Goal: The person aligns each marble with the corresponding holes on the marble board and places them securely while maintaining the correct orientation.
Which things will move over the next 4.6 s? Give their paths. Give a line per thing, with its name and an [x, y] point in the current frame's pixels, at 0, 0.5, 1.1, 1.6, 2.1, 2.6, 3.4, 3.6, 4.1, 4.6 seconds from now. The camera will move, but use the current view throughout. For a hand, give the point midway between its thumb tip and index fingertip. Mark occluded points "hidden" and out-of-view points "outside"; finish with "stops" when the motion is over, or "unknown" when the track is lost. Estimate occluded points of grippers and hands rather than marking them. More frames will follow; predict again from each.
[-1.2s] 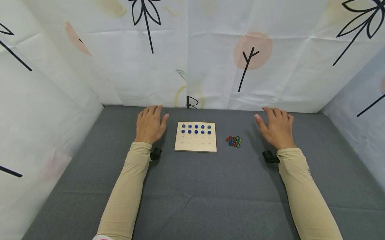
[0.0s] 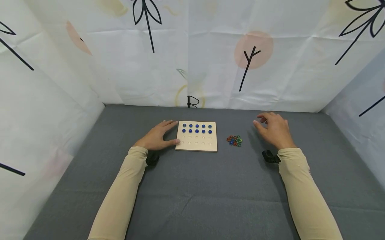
right hand: [256, 120] [256, 119] [255, 119] [252, 121] [246, 128] [243, 140] [241, 146] [240, 147] stops

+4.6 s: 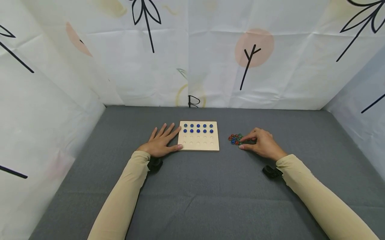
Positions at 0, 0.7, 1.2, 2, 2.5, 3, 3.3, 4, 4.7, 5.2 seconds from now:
green glass marble: [241, 143] [241, 143] [232, 140] [209, 137] [197, 135] [189, 133] [186, 135] stops
right hand: [240, 146] [241, 146] [232, 143] [208, 139] [195, 136] [186, 135] [184, 135] [184, 137] [182, 137] [185, 135]

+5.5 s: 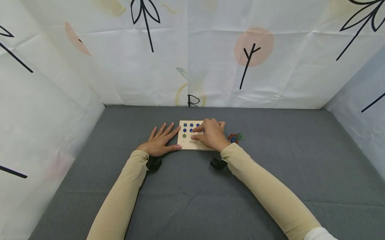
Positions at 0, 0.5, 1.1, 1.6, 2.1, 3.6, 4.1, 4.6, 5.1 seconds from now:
red glass marble: [237, 142] hidden hidden hidden hidden [237, 142] [228, 139] [211, 136] [199, 135]
right hand: [190, 135] [202, 135] [219, 136] [229, 138] [236, 143] [236, 145] [226, 141] [209, 139] [197, 137]

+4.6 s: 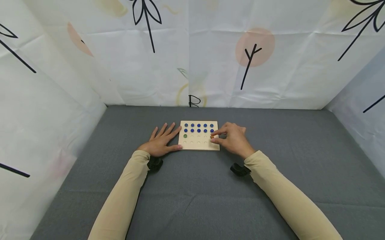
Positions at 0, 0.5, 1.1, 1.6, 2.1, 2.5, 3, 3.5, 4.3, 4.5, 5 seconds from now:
red glass marble: [212, 137] [200, 135] [195, 136] [194, 136] stops
right hand: [210, 140] [198, 137] [192, 137] [191, 136] [189, 136] [189, 136] [193, 135] [205, 135] [228, 139] [231, 141] [234, 144]

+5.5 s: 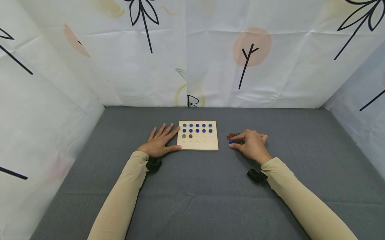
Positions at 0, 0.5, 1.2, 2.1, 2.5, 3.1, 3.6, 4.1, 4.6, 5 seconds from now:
blue glass marble: [230, 142] [230, 142] [225, 137] [209, 134] [203, 135] [201, 136] [200, 135] stops
right hand: [231, 143] [230, 144] [224, 138] [207, 136] [201, 137] [199, 137] [198, 137] [195, 136] [196, 137] [200, 137]

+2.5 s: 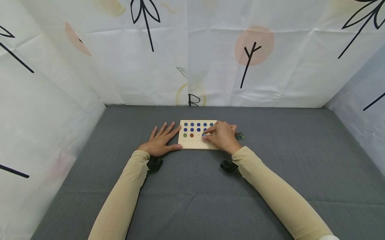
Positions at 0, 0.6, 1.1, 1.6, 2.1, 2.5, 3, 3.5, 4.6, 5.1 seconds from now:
right hand: [202, 136] [200, 137] [199, 136] [196, 136] [197, 136] [201, 136] [211, 136] [220, 137] [239, 139] [243, 137]

